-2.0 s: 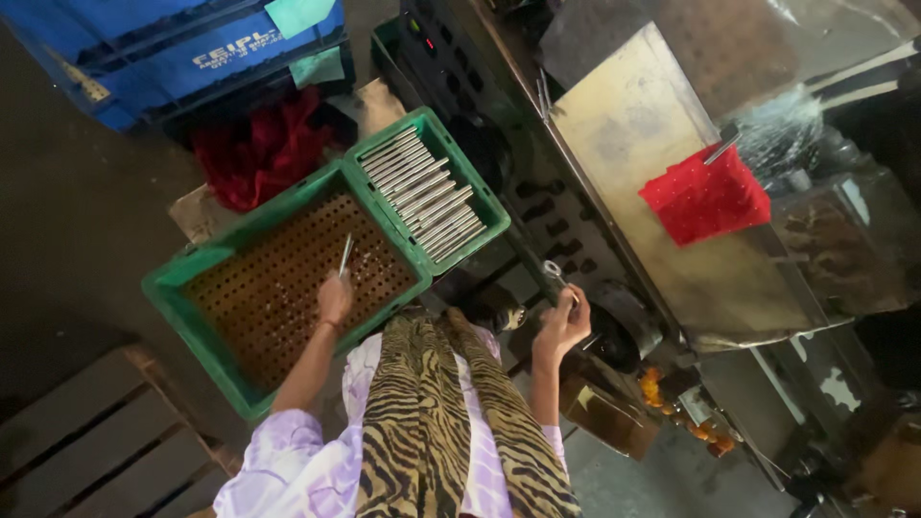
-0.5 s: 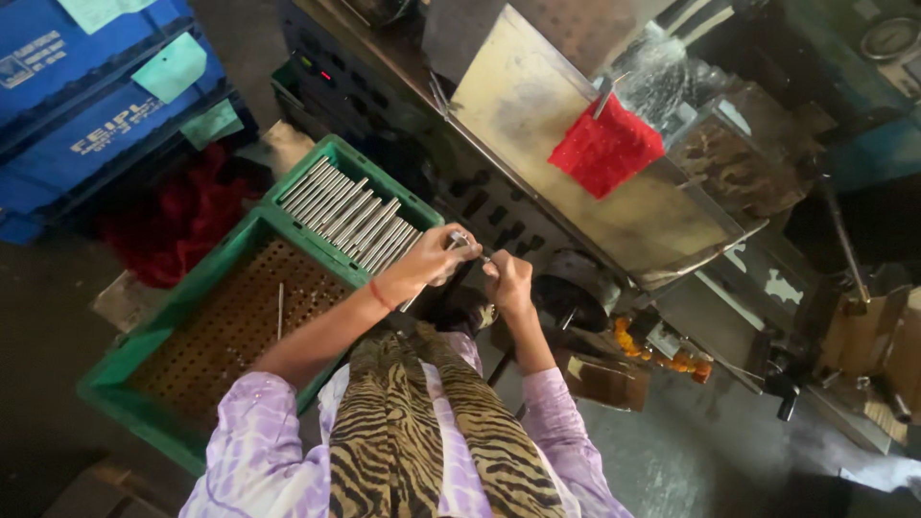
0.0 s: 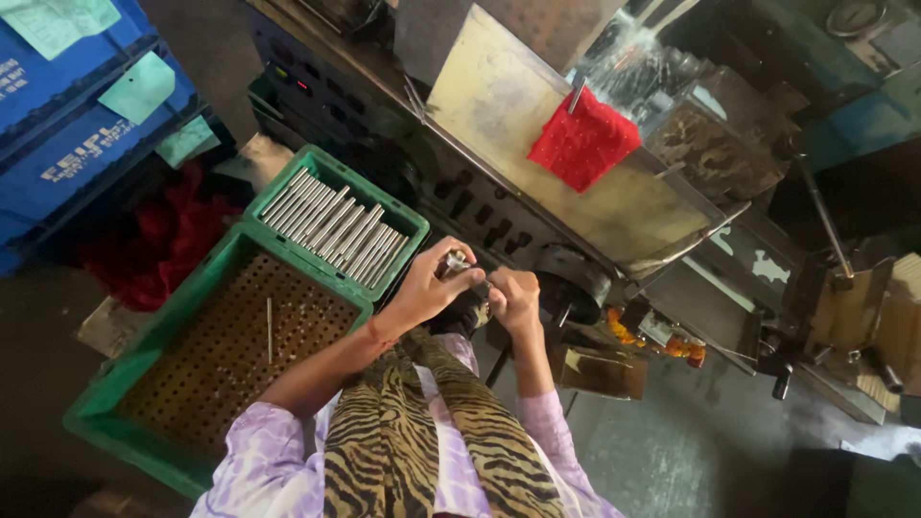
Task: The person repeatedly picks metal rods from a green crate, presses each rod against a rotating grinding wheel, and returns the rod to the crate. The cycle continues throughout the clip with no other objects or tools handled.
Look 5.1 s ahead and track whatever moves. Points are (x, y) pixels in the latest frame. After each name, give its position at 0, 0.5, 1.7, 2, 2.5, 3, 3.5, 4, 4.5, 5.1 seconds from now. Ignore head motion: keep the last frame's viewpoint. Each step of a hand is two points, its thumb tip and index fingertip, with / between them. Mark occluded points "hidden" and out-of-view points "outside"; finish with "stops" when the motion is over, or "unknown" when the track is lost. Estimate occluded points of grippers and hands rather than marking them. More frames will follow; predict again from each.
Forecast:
steel rod: (443, 281) (464, 278) (473, 290) (481, 276) (497, 223) (628, 103) (663, 58) (654, 55) (647, 57) (648, 46)
metal ring clamp with screw: (456, 262) (487, 238) (495, 255) (503, 244) (530, 194) (656, 69) (662, 27) hidden hidden (644, 24)
long metal lever: (823, 213) (823, 213) (823, 213) (823, 213) (823, 213) (823, 213) (838, 201) (832, 200) stops
left hand: (478, 271)/(468, 260) (514, 251)/(507, 249) (520, 261)/(513, 258) (535, 250)/(522, 251) (558, 184)/(549, 187) (692, 56)/(682, 63) outside outside outside outside
right hand: (489, 286)/(492, 281) (474, 315)/(467, 311) (551, 309)/(551, 305) (577, 276)/(557, 294) (596, 213)/(613, 226) (856, 217)/(848, 230) (893, 201)/(875, 223) (893, 206)/(870, 228) (891, 207)/(870, 228) (883, 212)/(860, 232)

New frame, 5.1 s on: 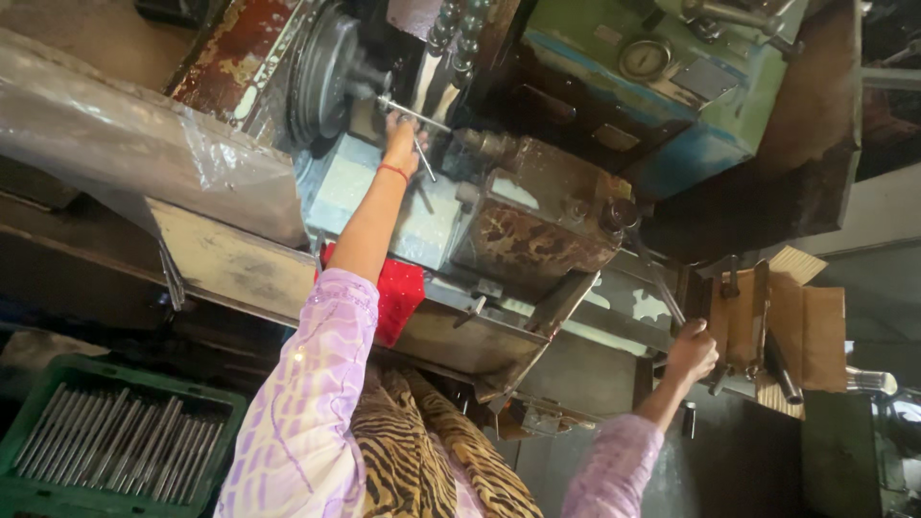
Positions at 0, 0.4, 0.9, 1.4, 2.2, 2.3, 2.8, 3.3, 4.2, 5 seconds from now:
steel rod: (420, 154) (425, 143) (434, 119) (414, 117) (414, 115) (414, 116) (411, 119) (411, 119) hidden hidden
steel rod: (416, 115) (426, 134) (430, 125) (406, 121) (402, 119) (402, 118) (403, 121) (315, 253) outside outside
metal ring clamp with screw: (407, 129) (408, 111) (407, 99) (386, 103) (384, 104) (385, 103) (377, 106) (377, 106) hidden hidden
metal ring clamp with screw: (386, 101) (405, 101) (402, 105) (378, 107) (374, 110) (374, 108) (377, 110) (324, 244) (27, 507) outside
left hand: (418, 106)/(406, 93) (436, 106)/(423, 93) (443, 110)/(420, 92) (417, 103)/(384, 87) (411, 98)/(376, 86) (411, 98)/(377, 87) (405, 68)/(387, 73) (344, 264)/(345, 265) (32, 496)/outside outside
right hand: (706, 312)/(693, 328) (717, 306)/(702, 320) (720, 306)/(697, 323) (711, 309)/(697, 320) (693, 319)/(694, 327) (689, 322)/(695, 333) (625, 390)/(642, 388) (538, 439)/(532, 439) (70, 510)/outside outside

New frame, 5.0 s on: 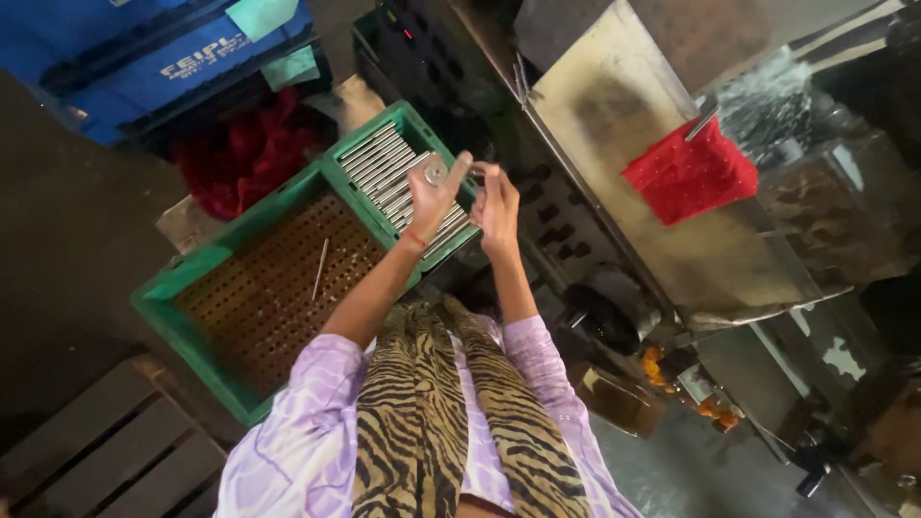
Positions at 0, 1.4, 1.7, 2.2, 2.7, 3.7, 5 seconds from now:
steel rod: (319, 269) (319, 269) (319, 269) (319, 269) (321, 260) (323, 243) (512, 252)
metal ring clamp with screw: (435, 174) (549, 256) (541, 247) (538, 254) (533, 264) (533, 263) (529, 255)
left hand: (467, 157)/(443, 183) (463, 171)/(454, 162) (446, 185)/(456, 177) (395, 183)/(395, 177) (395, 161)/(391, 148) (335, 209)/(320, 205) (532, 270)/(537, 246)
right hand: (489, 172)/(472, 176) (563, 274)/(564, 271) (555, 267)/(556, 263) (551, 269)/(553, 266) (547, 279)/(549, 275) (547, 277)/(550, 273) (562, 276)/(547, 269)

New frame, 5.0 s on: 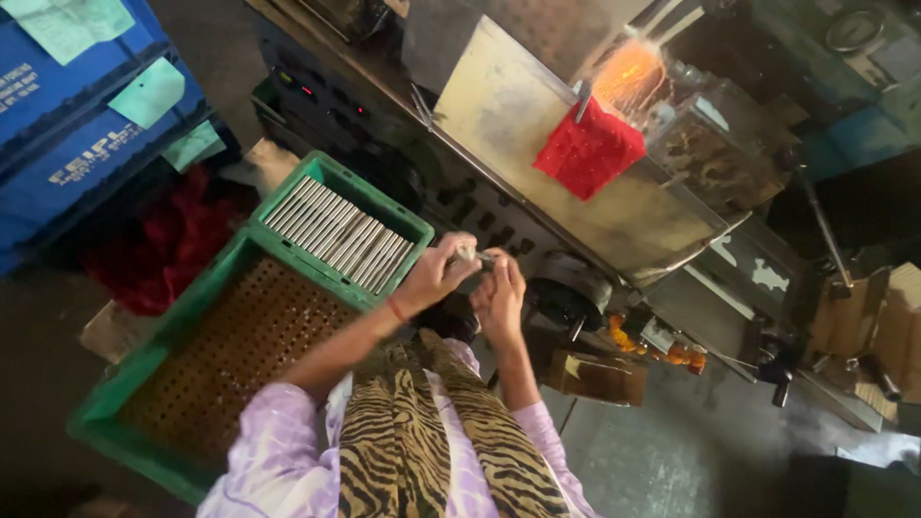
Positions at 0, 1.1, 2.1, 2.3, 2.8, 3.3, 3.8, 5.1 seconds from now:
steel rod: hidden hidden hidden hidden hidden (683, 11) (678, 33) (671, 12)
steel rod: (458, 262) (497, 273) (553, 242) (573, 214) (683, 83) (672, 51) (674, 44) (680, 13)
metal ring clamp with screw: (466, 253) (509, 263) (575, 223) (615, 181) (690, 50) (673, 18) (671, 13) outside
long metal lever: (825, 227) (825, 227) (825, 227) (825, 227) (838, 202) (827, 211) (831, 205) (843, 183)
left hand: (472, 264)/(470, 242) (535, 273)/(523, 269) (605, 228)/(593, 232) (631, 190)/(625, 193) (713, 38)/(699, 42) (693, 7)/(680, 3) (695, 12)/(678, 4) outside
right hand: (502, 264)/(488, 262) (541, 288)/(537, 284) (593, 279)/(610, 292) (630, 223)/(645, 245) (887, 192)/(887, 201) (888, 214)/(870, 239) (893, 215)/(872, 235) (884, 220)/(860, 238)

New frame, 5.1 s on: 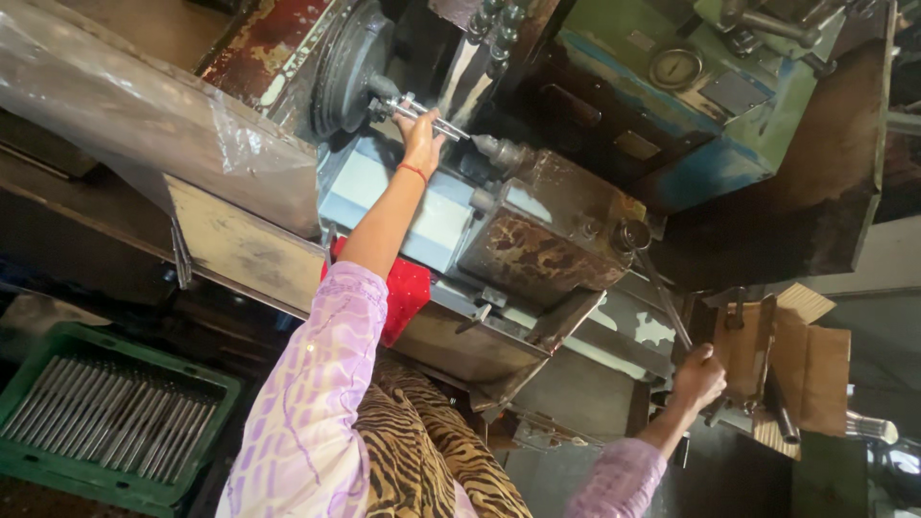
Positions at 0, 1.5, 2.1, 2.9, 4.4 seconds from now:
steel rod: (423, 122) (13, 482) outside (24, 513) hidden
metal ring clamp with screw: (399, 111) (9, 473) outside outside (82, 511)
long metal lever: (665, 298) (669, 337) stops
left hand: (439, 102)/(406, 84) (44, 450)/(38, 478) outside (42, 485)/(35, 480) unknown
right hand: (712, 339)/(695, 354) (124, 464)/(126, 474) outside (3, 436)/(13, 432) outside/(134, 514)

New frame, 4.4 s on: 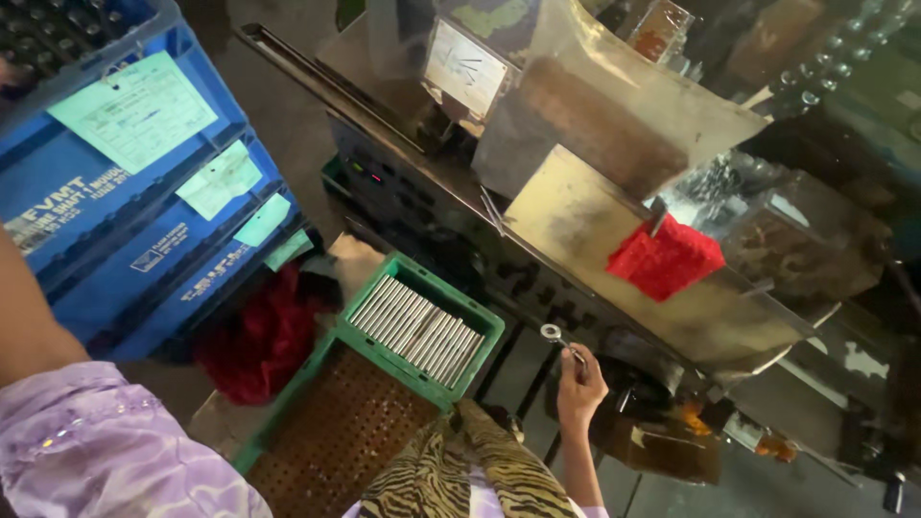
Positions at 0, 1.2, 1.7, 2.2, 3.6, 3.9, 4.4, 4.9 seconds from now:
steel rod: hidden hidden hidden (347, 394) (742, 419) (724, 376) (737, 337) (770, 237)
steel rod: hidden hidden hidden (331, 381) (354, 412) (354, 412) (354, 412) hidden
metal ring clamp with screw: (551, 334) (528, 335) (543, 342) (574, 364) (736, 405) (723, 368) (738, 333) (795, 210)
right hand: (567, 353)/(573, 348) (542, 353)/(550, 349) (555, 358)/(564, 355) (588, 382)/(594, 377) (773, 424)/(749, 432) (739, 400)/(744, 402) (762, 367)/(750, 359) (911, 295)/(914, 294)

